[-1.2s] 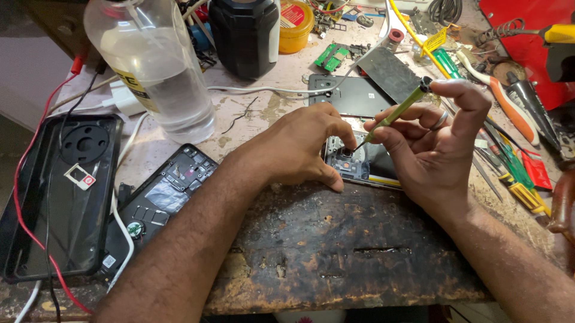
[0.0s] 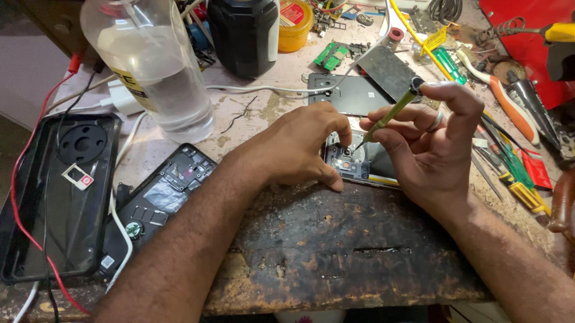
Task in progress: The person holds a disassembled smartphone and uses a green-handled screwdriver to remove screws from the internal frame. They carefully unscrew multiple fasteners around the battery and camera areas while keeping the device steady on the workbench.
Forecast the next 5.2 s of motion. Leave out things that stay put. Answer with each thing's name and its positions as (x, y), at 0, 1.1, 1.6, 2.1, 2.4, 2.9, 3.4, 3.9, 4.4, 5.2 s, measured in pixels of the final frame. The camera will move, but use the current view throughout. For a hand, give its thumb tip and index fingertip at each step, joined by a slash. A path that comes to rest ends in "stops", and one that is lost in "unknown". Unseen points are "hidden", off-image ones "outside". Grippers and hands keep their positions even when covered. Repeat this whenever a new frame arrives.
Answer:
green-handled screwdriver: (389, 115) (381, 112) (378, 122) (383, 120) (383, 119) (378, 122) (382, 124) (403, 94) (403, 108) (395, 113)
left hand: (342, 193)/(346, 146) (341, 187)/(337, 129) (340, 187)/(336, 130) (341, 188)/(336, 131) (342, 187)/(337, 131) (342, 188)/(337, 131) (343, 189)/(337, 131) (343, 188)/(337, 131) (342, 190)/(337, 132) (345, 189)/(342, 130)
right hand: (377, 133)/(422, 100) (373, 132)/(411, 92) (367, 138)/(409, 100) (370, 137)/(414, 99) (367, 142)/(413, 101) (364, 141)/(406, 104) (363, 141)/(408, 104) (385, 112)/(447, 49) (384, 118)/(386, 114) (381, 117)/(384, 114)

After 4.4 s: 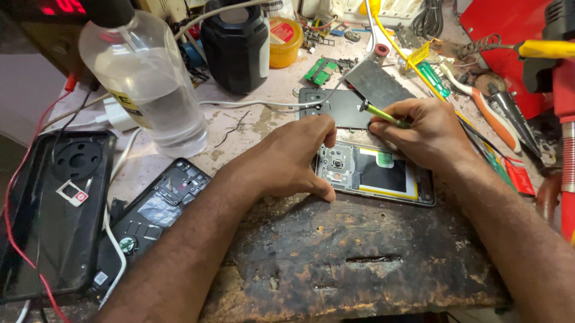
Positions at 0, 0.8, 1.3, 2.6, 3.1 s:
green-handled screwdriver: (391, 119) (383, 124) (371, 135) (390, 109) (390, 110)
left hand: (333, 200)/(327, 144) (335, 199)/(332, 142) (334, 198)/(327, 134) (337, 199)/(333, 118) (339, 199)/(333, 117)
right hand: (373, 129)/(375, 125) (369, 129)/(373, 126) (358, 146)/(354, 140) (380, 113)/(422, 81) (379, 118)/(420, 86)

